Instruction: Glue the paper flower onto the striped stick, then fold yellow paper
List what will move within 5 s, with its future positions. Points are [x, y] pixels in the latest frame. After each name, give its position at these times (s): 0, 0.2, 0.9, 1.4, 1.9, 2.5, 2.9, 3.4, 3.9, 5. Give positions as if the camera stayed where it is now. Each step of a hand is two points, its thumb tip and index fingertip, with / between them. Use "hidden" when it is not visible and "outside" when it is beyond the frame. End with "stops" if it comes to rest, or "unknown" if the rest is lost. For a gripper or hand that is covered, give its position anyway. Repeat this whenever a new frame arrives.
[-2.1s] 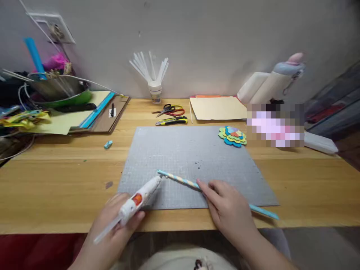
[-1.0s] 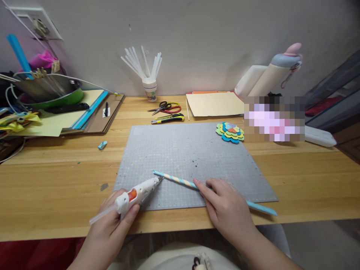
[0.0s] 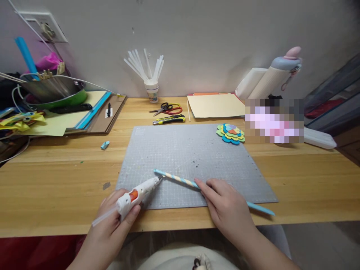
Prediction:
white hot glue gun: [136, 196] [121, 192] [74, 177] stops
blue and yellow striped stick: [205, 188] [205, 188] [209, 191] [208, 204] [191, 169] [192, 164] [188, 166] [189, 166] [189, 164] [192, 172]
small light blue paper scrap: [105, 145] [105, 145] [105, 145] [105, 145] [105, 145] [125, 134] [156, 145] [159, 143] [161, 141] [160, 145]
left hand: [138, 209]/[140, 204] [125, 201]/[123, 198] [98, 187]/[93, 172] [149, 197]/[148, 195] [160, 135]/[163, 140] [133, 137]/[128, 136] [164, 144]/[160, 149] [161, 145]/[160, 145] [160, 142]/[161, 140] [162, 146]/[161, 150]
right hand: [209, 194]/[196, 181] [211, 194]/[198, 181] [212, 190]/[200, 187] [218, 213]/[201, 197] [187, 170]/[177, 168] [190, 163]/[183, 165] [187, 163]/[183, 171] [186, 160]/[184, 169] [187, 161]/[186, 169] [188, 173]/[191, 180]

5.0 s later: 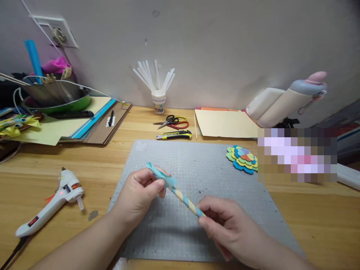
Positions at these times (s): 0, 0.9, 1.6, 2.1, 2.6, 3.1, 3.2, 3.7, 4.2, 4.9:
blue and yellow striped stick: [201, 215] [199, 211] [196, 215] [201, 207] [202, 197] [204, 191] [205, 190] [203, 193] [197, 200] [199, 197]
small light blue paper scrap: [164, 178] [166, 175] [162, 175] [163, 172] [158, 166] [166, 170] [169, 174] [177, 184] [177, 182] [189, 208]
left hand: [167, 181]/[165, 183] [165, 173]/[164, 176] [161, 173]/[163, 174] [162, 169]/[160, 175] [163, 168]/[158, 179] [167, 170]/[164, 177] [171, 173]/[170, 168] [179, 182]/[172, 177] [180, 181]/[174, 180] [192, 216]/[189, 218]
right hand: [197, 219]/[199, 225] [197, 215]/[192, 225] [208, 221]/[199, 243] [198, 209]/[191, 219] [202, 203]/[192, 190] [205, 188]/[192, 193] [207, 188]/[199, 194] [206, 192]/[199, 196] [200, 201]/[191, 207] [193, 200]/[193, 199]

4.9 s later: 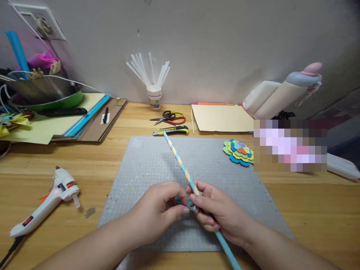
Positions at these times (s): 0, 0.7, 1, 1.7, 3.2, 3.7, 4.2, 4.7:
blue and yellow striped stick: [195, 191] [204, 178] [204, 178] [189, 195] [191, 198] [196, 188] [197, 184] [196, 193]
small light blue paper scrap: [184, 202] [188, 200] [179, 192] [171, 182] [173, 192] [177, 186] [175, 188] [157, 168]
left hand: [188, 210]/[185, 211] [186, 193]/[178, 194] [180, 184]/[171, 187] [169, 176]/[160, 179] [179, 181]/[177, 190] [179, 180]/[179, 183] [179, 189]/[180, 185] [153, 168]/[157, 164]
right hand: [189, 194]/[189, 194] [197, 185]/[195, 182] [206, 177]/[196, 182] [192, 195]/[192, 204] [190, 202]/[179, 204] [199, 198]/[187, 183] [202, 191]/[191, 180] [199, 190]/[183, 190]

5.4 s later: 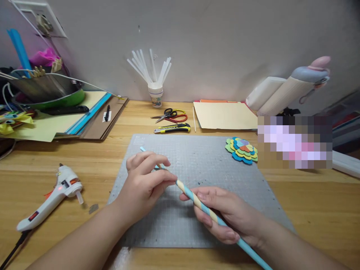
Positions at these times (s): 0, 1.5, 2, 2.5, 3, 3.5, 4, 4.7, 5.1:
blue and yellow striped stick: [195, 200] [197, 203] [197, 209] [196, 211] [196, 221] [202, 191] [206, 190] [207, 190] [193, 198]
left hand: [170, 176]/[175, 180] [173, 180]/[175, 183] [174, 185]/[171, 190] [175, 187]/[172, 192] [173, 181]/[173, 184] [140, 153]/[142, 161] [158, 161]/[151, 165] [163, 167]/[156, 150] [174, 170]/[172, 173]
right hand: [197, 194]/[182, 199] [194, 199]/[180, 198] [190, 205]/[185, 216] [189, 208]/[198, 223] [184, 222]/[184, 231] [202, 188]/[187, 184] [202, 181]/[190, 176] [202, 179]/[190, 176] [196, 195]/[189, 195]

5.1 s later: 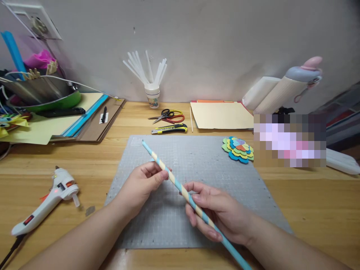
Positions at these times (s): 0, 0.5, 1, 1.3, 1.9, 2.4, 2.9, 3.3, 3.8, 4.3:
blue and yellow striped stick: [189, 199] [188, 197] [185, 205] [187, 206] [187, 207] [188, 204] [187, 207] [187, 196] [181, 148] [214, 185]
left hand: [170, 171]/[169, 174] [152, 155]/[157, 159] [144, 167]/[148, 164] [145, 168]/[150, 167] [147, 167]/[151, 169] [151, 167]/[156, 157] [153, 167]/[155, 169] [149, 154]/[147, 155] [128, 144]/[122, 151] [167, 176]/[165, 176]
right hand: [192, 196]/[185, 196] [191, 200]/[192, 200] [198, 218]/[194, 213] [198, 210]/[193, 230] [188, 212]/[187, 223] [191, 207]/[187, 218] [188, 215]/[190, 219] [191, 199]/[189, 208] [236, 147]/[233, 144] [210, 158]/[207, 166]

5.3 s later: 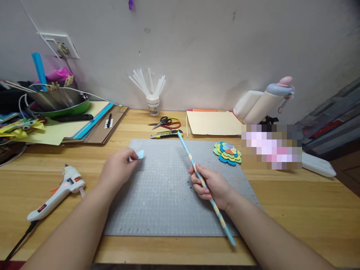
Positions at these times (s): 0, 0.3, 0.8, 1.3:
blue and yellow striped stick: [203, 182] [203, 183] [207, 182] [221, 166]
small light blue paper scrap: [140, 154] [107, 151] stops
left hand: [139, 160]/[136, 162] [106, 153]/[103, 152] [154, 138]/[150, 131] [197, 144]/[195, 130]
right hand: [194, 164]/[192, 172] [194, 165]/[192, 173] [200, 160]/[197, 166] [222, 154]/[216, 162]

